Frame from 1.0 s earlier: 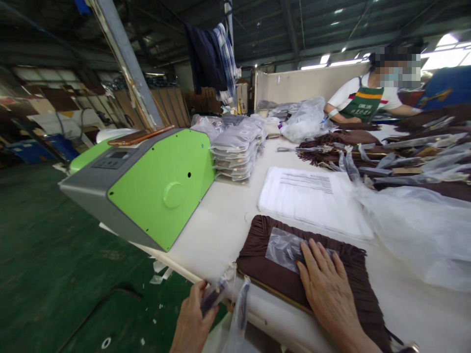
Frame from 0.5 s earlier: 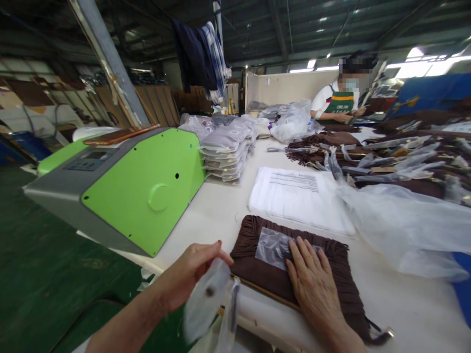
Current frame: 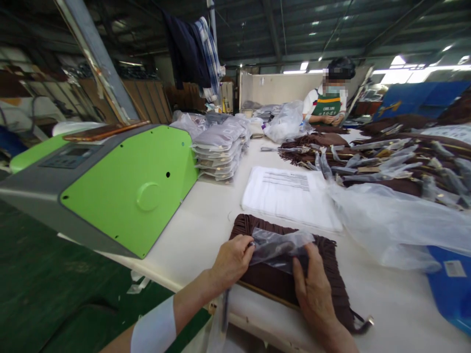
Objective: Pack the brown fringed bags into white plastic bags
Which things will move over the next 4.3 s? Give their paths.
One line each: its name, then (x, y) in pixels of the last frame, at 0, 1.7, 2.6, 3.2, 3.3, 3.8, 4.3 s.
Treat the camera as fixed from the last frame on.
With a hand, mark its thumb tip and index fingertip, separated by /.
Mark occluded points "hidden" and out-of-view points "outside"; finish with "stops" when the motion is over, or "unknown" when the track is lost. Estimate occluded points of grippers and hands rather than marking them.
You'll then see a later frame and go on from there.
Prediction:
plastic-wrapped wrist strap: (280, 247) (267, 254) (267, 254) (279, 248) (280, 248) (281, 247) (283, 263)
brown cardboard hang tag: hidden hidden (271, 289) (274, 274) (275, 274) (273, 262) (271, 252)
left hand: (252, 247)/(255, 245) (227, 322)/(222, 331) (274, 284)/(265, 290) (259, 259)/(263, 247) (260, 258)/(264, 251) (257, 256)/(263, 248) (264, 273)/(269, 262)
right hand: (295, 261)/(304, 240) (286, 298)/(277, 282) (289, 308)/(275, 293) (291, 280)/(277, 269) (289, 287)/(277, 267) (283, 249)/(275, 241) (313, 266)/(305, 253)

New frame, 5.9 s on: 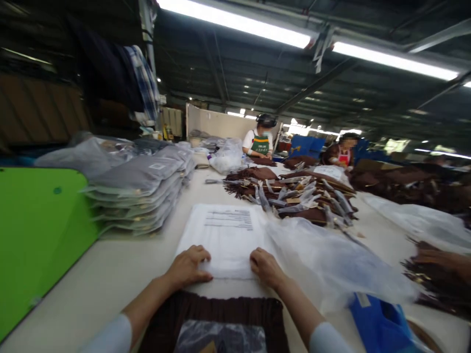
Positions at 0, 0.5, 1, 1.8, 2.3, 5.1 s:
white translucent plastic bag: (227, 238) (223, 240) (224, 239) (224, 242) (223, 240) (223, 248)
left hand: (207, 278)/(208, 266) (208, 261)/(207, 268) (200, 264)/(201, 268) (200, 279)/(197, 272) (211, 265)/(205, 267) (165, 265)/(170, 261)
right hand: (245, 264)/(248, 265) (245, 255)/(249, 263) (247, 269)/(247, 276) (222, 270)/(224, 271) (226, 265)/(227, 269) (263, 273)/(269, 284)

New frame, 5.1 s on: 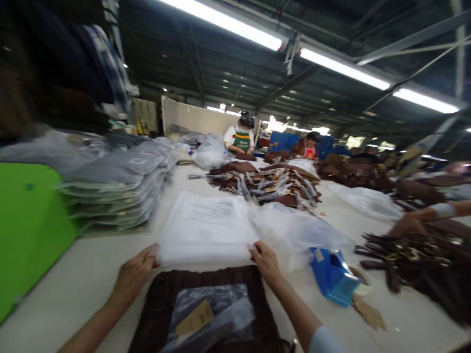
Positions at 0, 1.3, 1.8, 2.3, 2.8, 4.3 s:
brown fringed bag: (210, 314) (210, 337) outside outside outside outside
white translucent plastic bag: (210, 228) (208, 235) (206, 240) (207, 246) (208, 253) (198, 283)
left hand: (155, 250)/(159, 248) (147, 275)/(152, 268) (140, 294)/(142, 286) (135, 301)/(136, 293) (136, 304)/(135, 292) outside
right hand: (244, 245)/(249, 253) (254, 262)/(253, 266) (257, 272)/(255, 279) (260, 280)/(257, 290) (262, 302)/(262, 301) (260, 305)/(263, 308)

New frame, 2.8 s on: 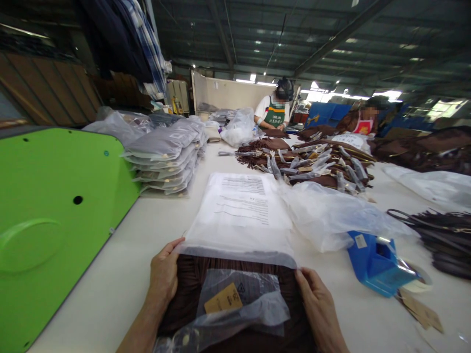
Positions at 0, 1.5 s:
white translucent plastic bag: (241, 220) (233, 242)
left hand: (187, 246)/(185, 239) (182, 313)/(175, 275)

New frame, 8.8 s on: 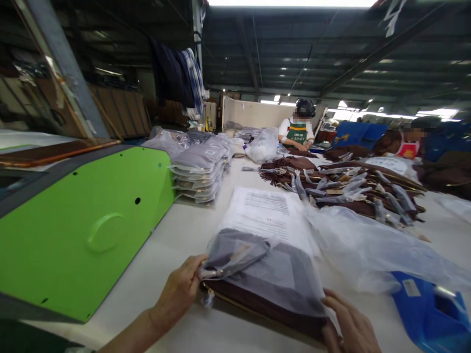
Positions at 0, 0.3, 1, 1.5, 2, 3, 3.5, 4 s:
brown fringed bag: (265, 277) (258, 276) (268, 281) (269, 283) (267, 280) (263, 272) (262, 258) (262, 252)
white translucent plastic bag: (266, 259) (262, 260) (268, 263) (267, 266) (267, 264) (261, 258) (259, 253) (260, 252)
plastic-wrapped wrist strap: (241, 260) (236, 264) (224, 300) (223, 302) (221, 294) (233, 281) (235, 278) (238, 269)
left hand: (198, 269)/(206, 259) (201, 292)/(195, 266) (215, 279)/(196, 260) (219, 285)/(199, 265) (206, 285)/(209, 270) (217, 283)/(217, 281) (223, 282)/(217, 286) unknown

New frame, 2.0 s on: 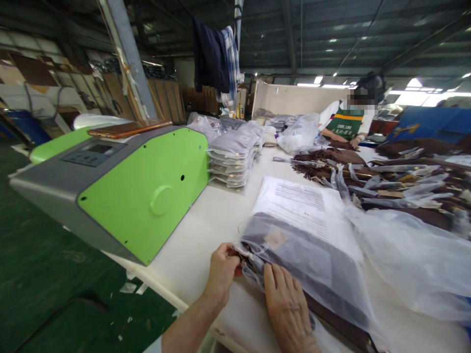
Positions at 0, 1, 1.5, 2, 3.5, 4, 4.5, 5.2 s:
brown fringed bag: (303, 271) (299, 262) (295, 249) (295, 244) (286, 248) (277, 239) (278, 241) (276, 245)
white translucent plastic bag: (303, 255) (297, 248) (293, 244) (293, 243) (280, 247) (273, 244) (274, 247) (272, 248)
plastic-wrapped wrist strap: (254, 272) (265, 263) (265, 262) (268, 254) hidden hidden hidden hidden
left hand: (240, 261)/(242, 249) (249, 261)/(250, 260) (254, 262)/(248, 264) unknown
right hand: (278, 284)/(266, 267) (285, 271)/(275, 262) (284, 269)/(277, 252) (288, 268)/(284, 255) (303, 278)/(288, 264) (290, 264)/(279, 263) (295, 273)/(278, 256) (335, 285)/(332, 275)

